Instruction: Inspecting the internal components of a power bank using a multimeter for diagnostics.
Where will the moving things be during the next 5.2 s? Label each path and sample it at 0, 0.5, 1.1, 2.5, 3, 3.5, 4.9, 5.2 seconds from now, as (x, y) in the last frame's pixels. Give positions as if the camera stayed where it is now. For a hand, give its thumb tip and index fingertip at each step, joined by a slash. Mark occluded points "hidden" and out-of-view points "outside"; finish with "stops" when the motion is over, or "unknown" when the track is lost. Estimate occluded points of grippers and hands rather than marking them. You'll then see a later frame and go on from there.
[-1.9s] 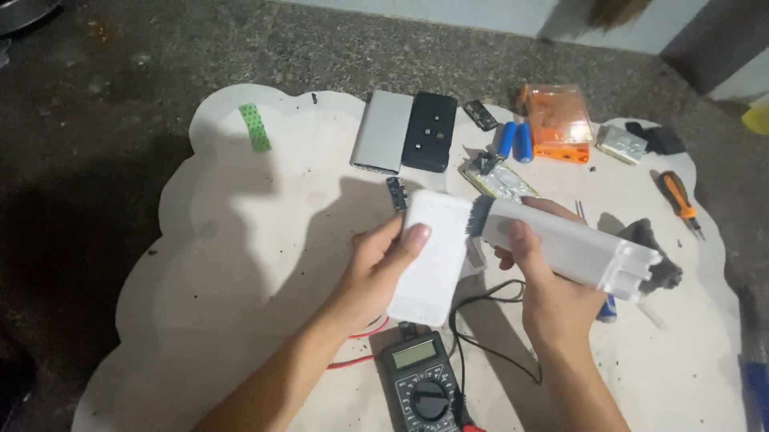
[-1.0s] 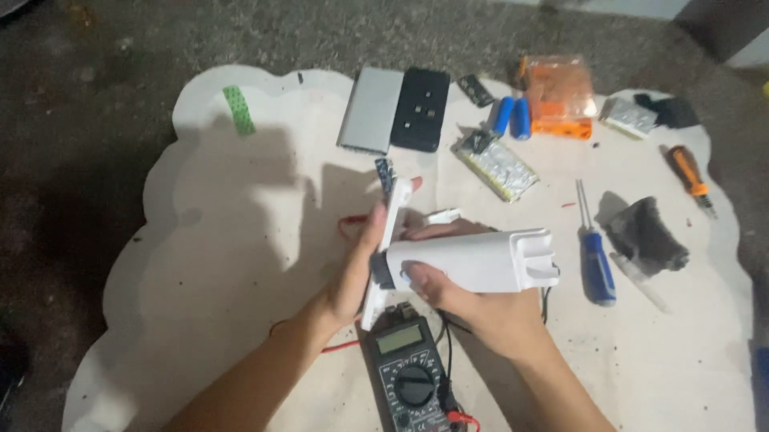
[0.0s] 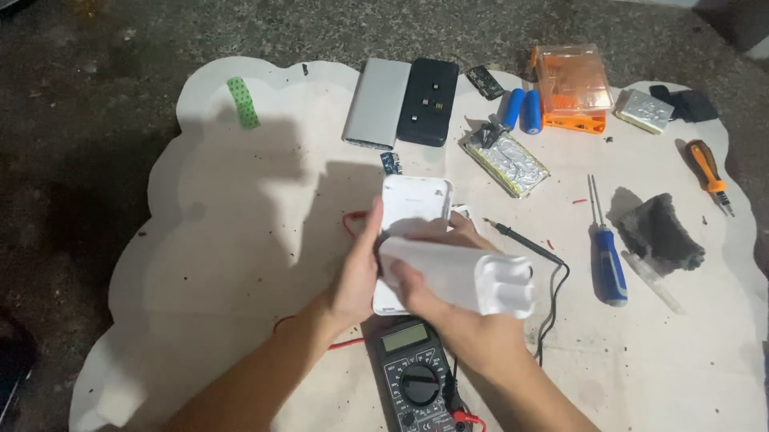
white flat power bank cover: (413, 234) (397, 230) (409, 234) (301, 197) stops
white and black cleaning brush: (457, 274) (504, 255) (481, 259) (718, 154) (576, 198) stops
red multimeter probe: (358, 216) (358, 216) (358, 216) (407, 216) (402, 197) (398, 210) (392, 226) (384, 224)
black multimeter probe: (524, 241) (524, 241) (524, 241) (524, 241) (524, 241) (554, 195) (508, 217) (445, 257)
blue circuit board: (390, 164) (390, 164) (390, 164) (390, 164) (390, 164) (390, 164) (390, 164) (407, 257)
white deep power bank shell: hidden hidden hidden (434, 250) (434, 250) (434, 250) (434, 250) (418, 264)
left hand: (377, 204)/(432, 224) (363, 189)/(428, 189) (392, 194)/(406, 176) (389, 220)/(393, 202) (390, 207)/(394, 190) (374, 192)/(384, 207) (393, 194)/(402, 226) (378, 186)/(389, 220)
right hand: (396, 276)/(405, 235) (446, 254)/(464, 217) (419, 248)/(438, 210) (726, 169)/(745, 146) (575, 203)/(607, 170) (558, 207)/(549, 194) (515, 227)/(496, 223) (430, 270)/(424, 241)

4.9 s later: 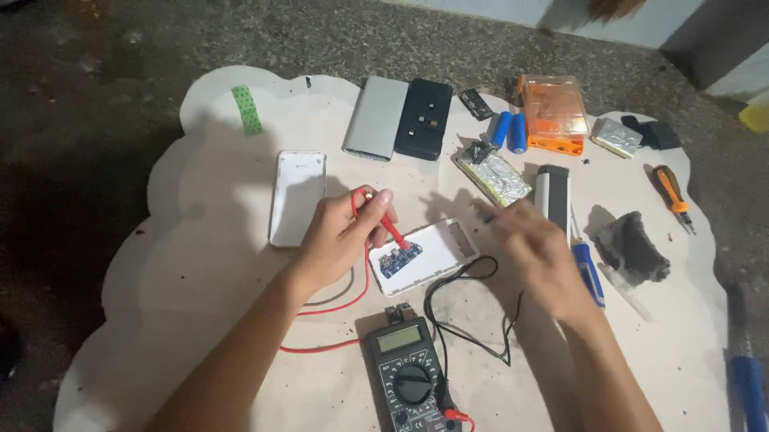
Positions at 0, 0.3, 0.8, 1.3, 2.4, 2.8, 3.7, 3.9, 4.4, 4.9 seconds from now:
red multimeter probe: (388, 224) (378, 224) (394, 230) (397, 230) (378, 214) (374, 214) (387, 232) (397, 236) (404, 237) (405, 237)
black multimeter probe: (493, 221) (434, 258) (484, 251) (477, 258) (482, 246) (482, 231) (495, 248) (488, 252) (479, 257) (476, 256)
blue circuit board: (400, 259) (400, 260) (423, 256) stops
white deep power bank shell: (423, 256) (408, 265) (428, 257) stops
left hand: (389, 196)/(396, 227) (375, 189)/(384, 222) (398, 210)/(399, 232) (403, 215)/(400, 232) (364, 180)/(383, 209) (355, 181)/(377, 209) (376, 204)/(391, 229) (386, 212)/(399, 232) (417, 243)/(413, 238) (414, 241)/(414, 233)
right hand: (499, 230)/(482, 228) (420, 270)/(415, 243) (468, 247)/(461, 243) (456, 256)/(457, 255) (464, 246)/(457, 235) (481, 234)/(472, 207) (486, 239)/(478, 236) (479, 248)/(474, 250) (475, 255)/(465, 250) (471, 260)/(461, 251)

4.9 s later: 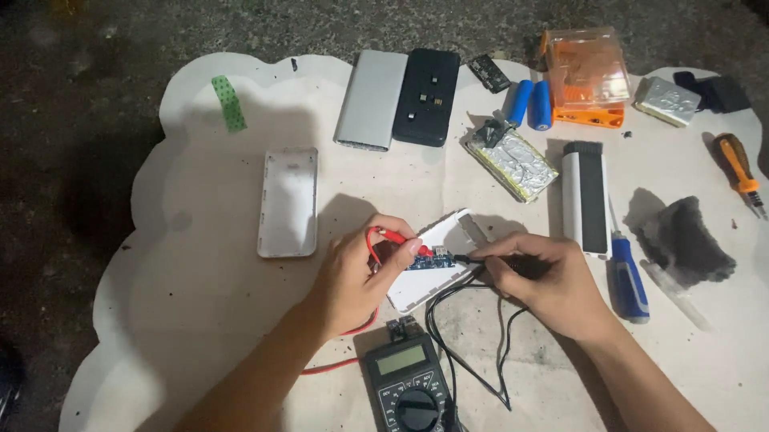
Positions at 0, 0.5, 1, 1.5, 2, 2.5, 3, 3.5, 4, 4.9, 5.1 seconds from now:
red multimeter probe: (402, 241) (403, 239) (405, 243) (375, 235) (381, 235) stops
left hand: (413, 247)/(413, 236) (411, 244)/(410, 236) (413, 247)/(412, 238) (386, 236)/(382, 240) (395, 241)/(388, 238) stops

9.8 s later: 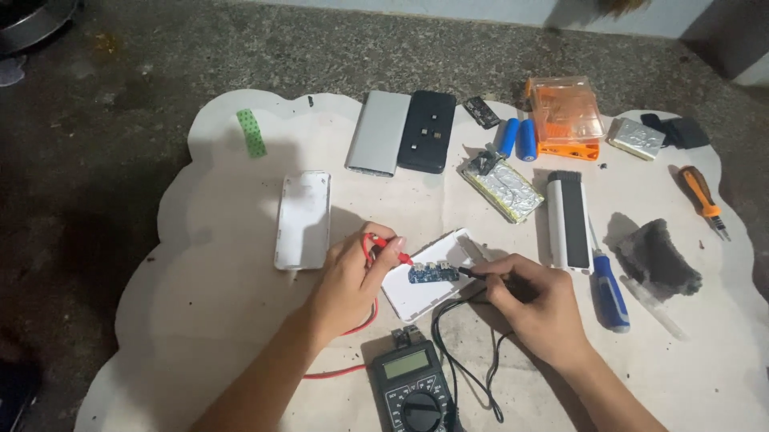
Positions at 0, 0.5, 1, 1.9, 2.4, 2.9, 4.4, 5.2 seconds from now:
left hand: (396, 246)/(392, 253) (397, 246)/(394, 251) (410, 255)/(408, 259) (408, 253)/(405, 257) (407, 253)/(404, 257) (408, 252)/(405, 255) stops

